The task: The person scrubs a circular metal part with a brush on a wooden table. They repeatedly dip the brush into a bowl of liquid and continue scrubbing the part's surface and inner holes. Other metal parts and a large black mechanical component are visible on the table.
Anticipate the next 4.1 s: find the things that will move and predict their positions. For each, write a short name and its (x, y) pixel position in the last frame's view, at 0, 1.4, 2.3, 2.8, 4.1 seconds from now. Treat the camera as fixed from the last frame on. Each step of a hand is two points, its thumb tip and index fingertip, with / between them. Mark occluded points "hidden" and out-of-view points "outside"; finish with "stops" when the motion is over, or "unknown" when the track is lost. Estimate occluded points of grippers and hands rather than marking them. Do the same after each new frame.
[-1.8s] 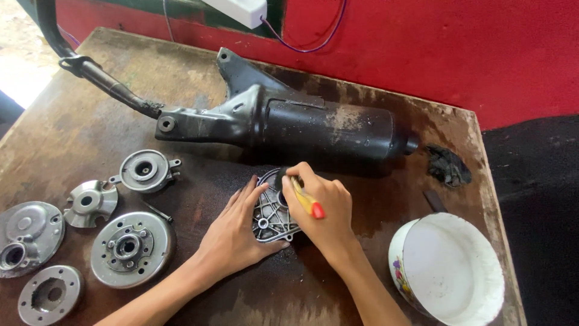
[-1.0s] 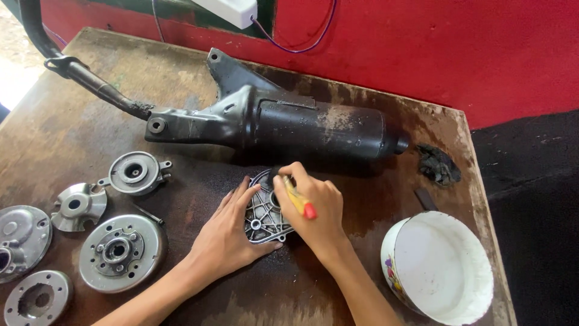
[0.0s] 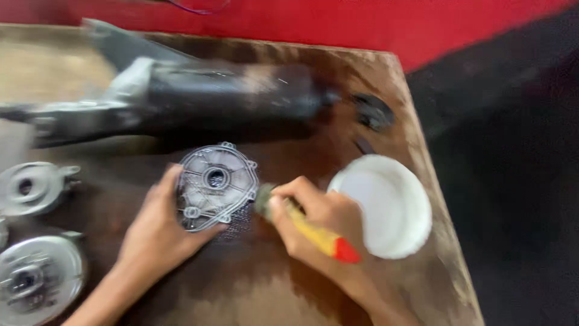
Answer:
yellow paintbrush with red tip: (308, 226) (264, 188) (263, 173) (259, 183) (272, 205)
left hand: (221, 226)/(173, 162) (259, 239)/(226, 172) (255, 242)/(220, 176) (253, 242)/(221, 174) (253, 242)/(220, 178)
right hand: (274, 200)/(282, 198) (244, 179)/(247, 178) (243, 168)/(246, 171) (237, 175)/(239, 176) (257, 190)/(258, 192)

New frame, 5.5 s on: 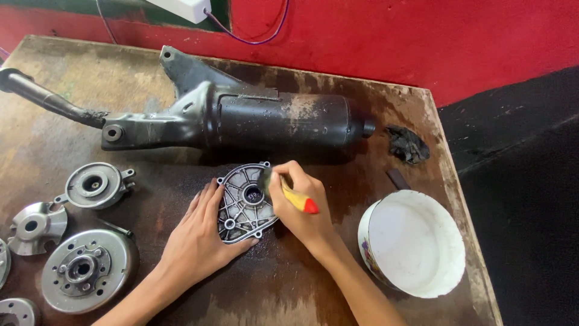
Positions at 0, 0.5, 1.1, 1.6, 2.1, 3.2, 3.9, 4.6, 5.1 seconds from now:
yellow paintbrush with red tip: (289, 194) (275, 172) (257, 186) (258, 189) (257, 195) (256, 206) (268, 194) (264, 199) (264, 199)
right hand: (267, 180)/(266, 181) (254, 161)/(255, 159) (242, 170)/(244, 166) (242, 176)/(244, 171) (236, 186)/(241, 178) (237, 197)/(238, 188) (243, 188)/(246, 180) stops

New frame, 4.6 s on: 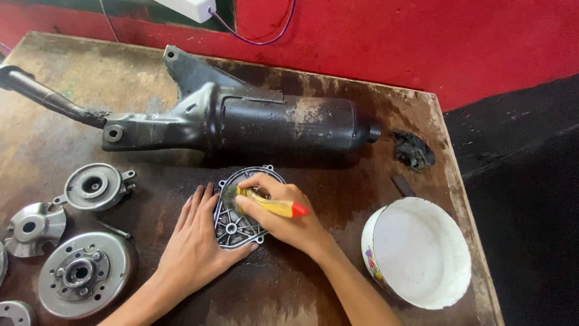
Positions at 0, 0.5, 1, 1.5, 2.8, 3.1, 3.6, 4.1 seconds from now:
yellow paintbrush with red tip: (267, 204) (267, 204) (270, 202) (276, 195) stops

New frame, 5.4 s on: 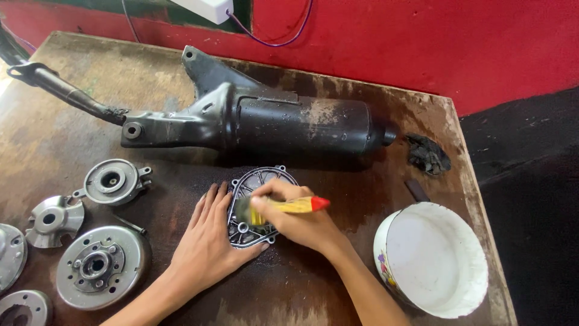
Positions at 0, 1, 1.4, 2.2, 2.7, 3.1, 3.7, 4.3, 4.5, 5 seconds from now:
yellow paintbrush with red tip: (280, 206) (289, 197) (281, 205) (291, 197) (295, 193) (284, 202) stops
right hand: (263, 194)/(264, 189) (266, 186)/(269, 177) (263, 191)/(263, 182) (268, 184)/(269, 175) (268, 184)/(268, 176) (263, 189)/(263, 179) (264, 188)/(264, 180) (267, 189)/(265, 181) (266, 186)/(265, 177) (264, 186)/(266, 173)

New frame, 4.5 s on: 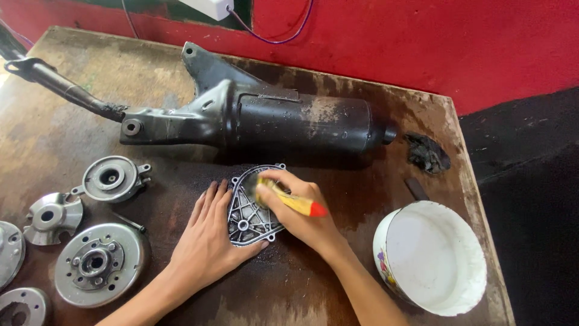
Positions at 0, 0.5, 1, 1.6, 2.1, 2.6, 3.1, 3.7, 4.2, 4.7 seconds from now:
yellow paintbrush with red tip: (286, 198) (286, 200) (290, 198) (281, 218) (287, 212) (302, 203) (307, 196) stops
right hand: (266, 184)/(264, 175) (264, 184)/(265, 171) (267, 188)/(266, 175) (266, 205)/(262, 195) (273, 203)/(270, 199) (289, 193)/(285, 199) (296, 188)/(294, 191) (291, 190)/(288, 198) (295, 186)/(291, 193) (291, 188)/(287, 192)

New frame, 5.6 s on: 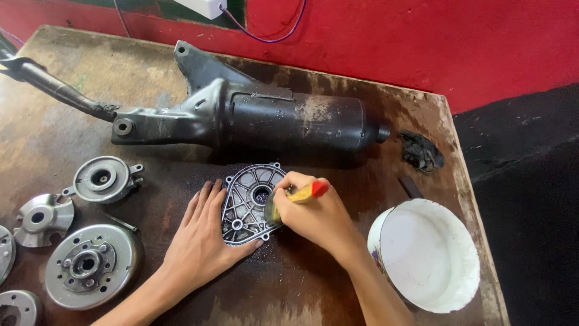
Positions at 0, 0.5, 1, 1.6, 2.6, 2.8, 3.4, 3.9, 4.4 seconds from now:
yellow paintbrush with red tip: (297, 197) (289, 201) (283, 203) (281, 201) (277, 205) (282, 199) (278, 208) (279, 208) (283, 200)
right hand: (284, 184)/(281, 190) (274, 194)/(271, 199) (266, 190)/(264, 190) (263, 187)/(261, 187) (262, 186)/(260, 180) (266, 184)/(264, 180) (264, 188)/(262, 188) (261, 189)/(261, 186) (268, 185)/(266, 181)

